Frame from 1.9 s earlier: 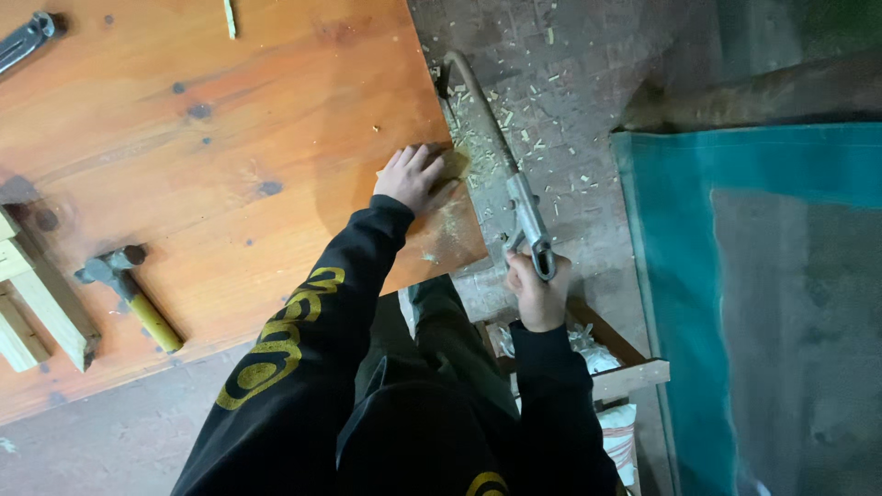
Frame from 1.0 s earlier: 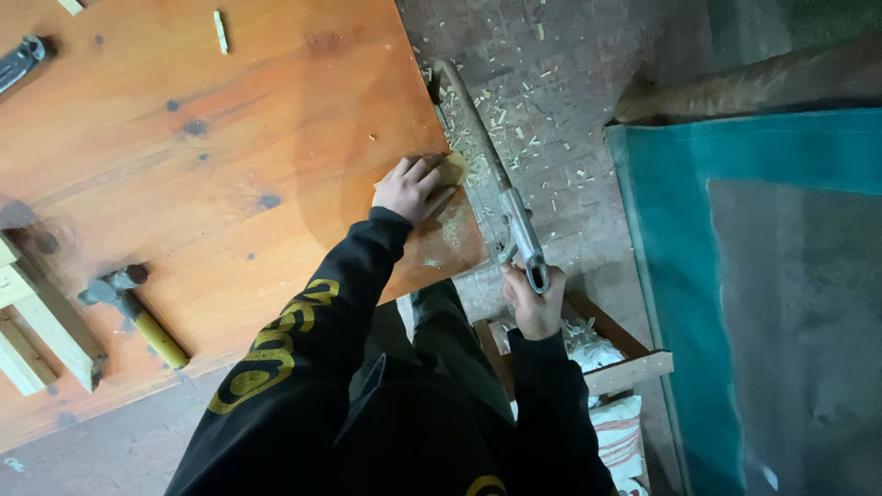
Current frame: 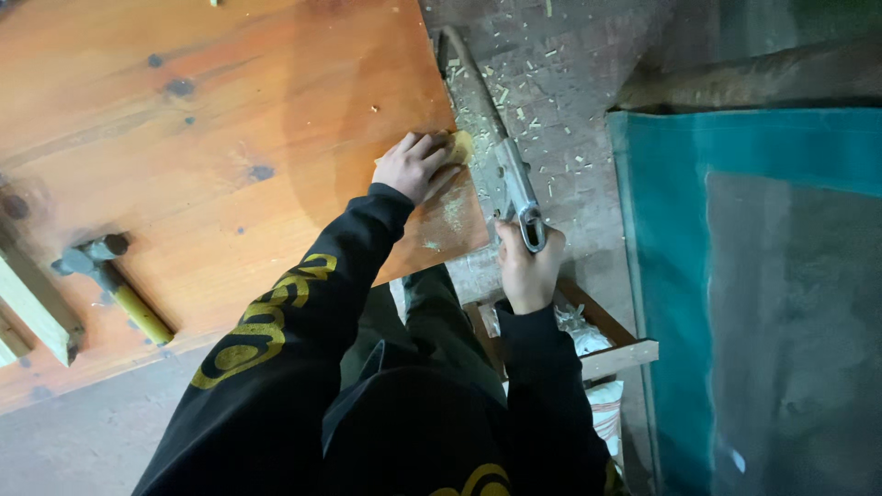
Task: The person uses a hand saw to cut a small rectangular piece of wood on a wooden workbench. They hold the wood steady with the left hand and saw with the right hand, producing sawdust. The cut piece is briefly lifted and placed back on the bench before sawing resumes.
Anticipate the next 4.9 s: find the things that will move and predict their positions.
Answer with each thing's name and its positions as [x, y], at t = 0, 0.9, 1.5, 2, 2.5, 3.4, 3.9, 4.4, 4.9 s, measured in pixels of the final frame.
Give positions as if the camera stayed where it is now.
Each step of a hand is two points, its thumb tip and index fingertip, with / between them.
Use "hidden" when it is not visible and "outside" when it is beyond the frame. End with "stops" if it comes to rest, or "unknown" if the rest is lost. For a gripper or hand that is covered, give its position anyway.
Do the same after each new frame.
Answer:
metal hacksaw: [502, 143] [500, 133] [502, 148] [505, 152] [474, 125] [478, 89] [504, 144] [483, 116] [467, 90]
right hand: [500, 222]/[508, 258] [505, 209]/[508, 239] [504, 236]/[516, 273] [504, 236]/[522, 267] [473, 202]/[482, 230] [472, 154]/[481, 173] [508, 227]/[524, 231] [487, 197]/[506, 200] [469, 171]/[499, 171]

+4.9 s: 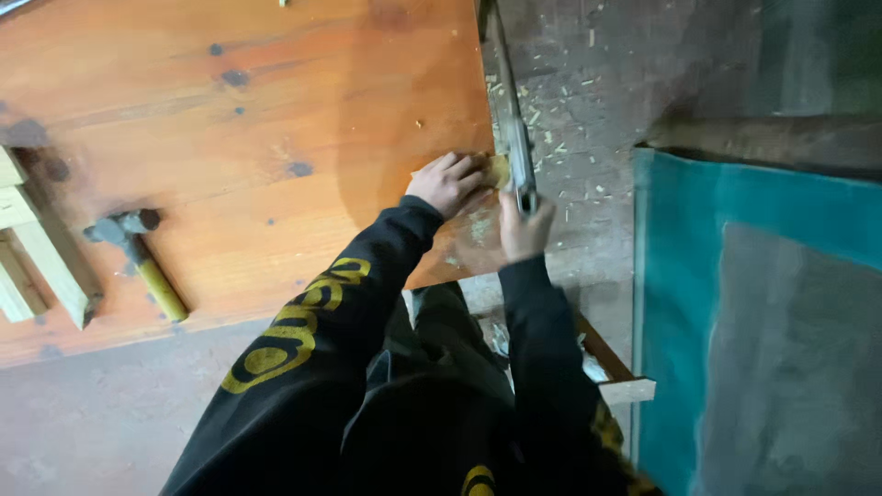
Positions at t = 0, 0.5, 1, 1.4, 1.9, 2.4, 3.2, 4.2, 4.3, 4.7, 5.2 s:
metal hacksaw: [513, 113] [544, 172] [531, 137] [530, 130] [545, 152] [526, 120] [524, 123] [530, 152] [531, 156] [523, 114] [528, 143]
right hand: [504, 192]/[532, 195] [532, 255]/[532, 267] [520, 208]/[522, 222] [520, 206]/[532, 207] [534, 228]/[539, 242] [516, 182]/[524, 195] [515, 195]/[518, 213] [521, 238]/[535, 245] [519, 239]/[521, 256] [515, 190]/[535, 193] [520, 220]/[520, 233]

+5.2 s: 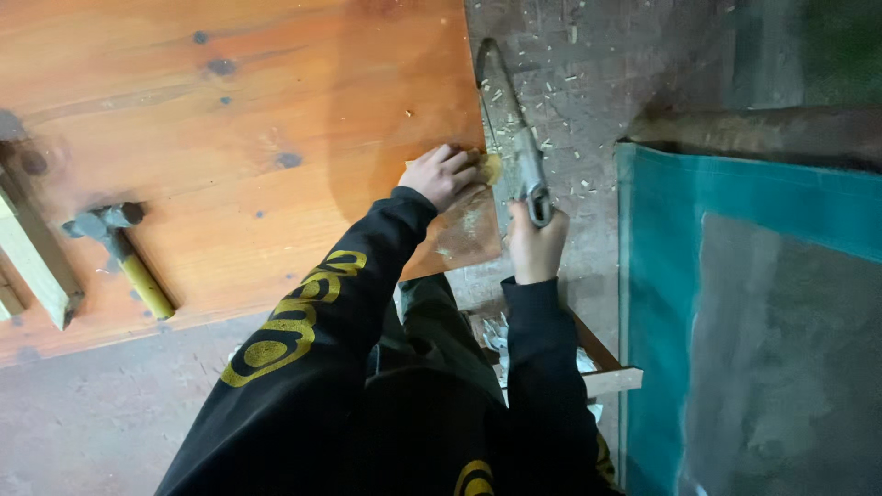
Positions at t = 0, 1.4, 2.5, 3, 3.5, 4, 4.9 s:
metal hacksaw: [518, 132] [524, 119] [534, 136] [552, 165] [398, 157] [345, 152] [536, 195]
small rectangular wood piece: [474, 168] [477, 169] [477, 162] [454, 173] [282, 282] [102, 299] [383, 172]
left hand: [483, 182]/[475, 174] [482, 180]/[476, 174] [482, 177]/[476, 164] [446, 190]/[440, 171] [308, 298]/[258, 285] [129, 316]/[72, 290] [394, 193]/[378, 153]
right hand: [511, 209]/[511, 222] [516, 186]/[520, 205] [532, 199]/[543, 224] [538, 263]/[545, 289] [417, 252]/[428, 273] [325, 261]/[353, 250] [522, 267]/[541, 277]

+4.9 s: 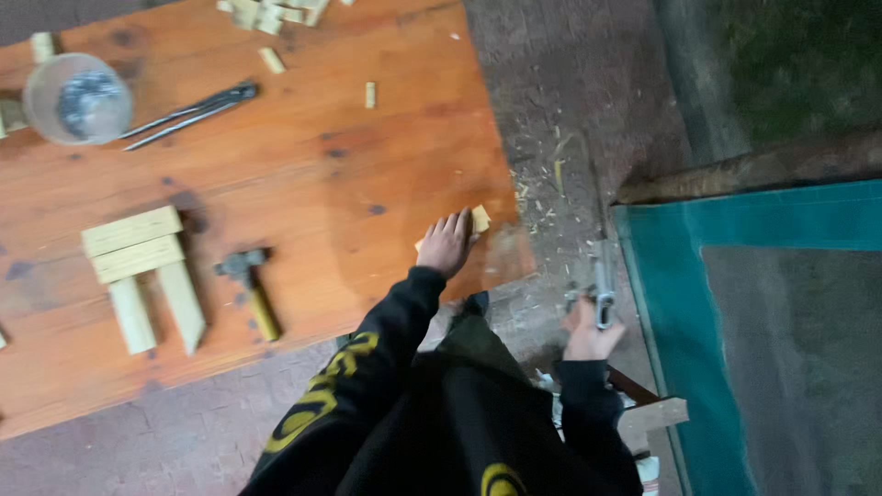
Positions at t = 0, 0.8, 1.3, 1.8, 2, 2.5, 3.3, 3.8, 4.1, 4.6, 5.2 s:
metal hacksaw: [590, 237] [612, 203] [606, 207] [604, 196] [593, 187] [604, 198] [596, 193] [580, 176] [593, 196] [591, 192] [588, 188]
small rectangular wood piece: [469, 223] [549, 216] [552, 212] [553, 212] [552, 213] [551, 210] [551, 215] stops
left hand: [475, 239]/[465, 210] [556, 227]/[548, 198] [550, 220]/[550, 213] [555, 221]/[550, 215] [554, 220]/[552, 216] [553, 221]/[552, 212] [553, 229]/[546, 221] [550, 226]/[546, 219] stops
right hand: [582, 292]/[598, 304] [609, 257]/[612, 284] [602, 262]/[607, 294] [601, 235]/[615, 247] [588, 235]/[588, 250] [595, 244]/[599, 275] [594, 242]/[597, 262] [576, 222]/[576, 236] [589, 250]/[590, 268] [586, 244]/[586, 256] [586, 240]/[584, 248]

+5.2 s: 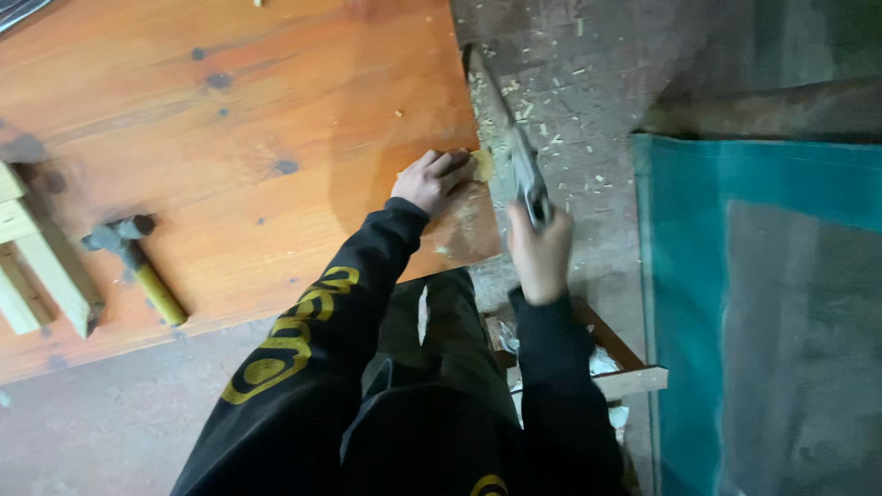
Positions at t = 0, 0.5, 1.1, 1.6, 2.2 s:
metal hacksaw: [513, 135] [496, 101] [493, 122] [520, 135] [527, 164]
right hand: [510, 209]/[510, 218] [496, 170]/[494, 181] [500, 202]/[509, 197] [520, 182]/[530, 213] [527, 243]/[537, 279]

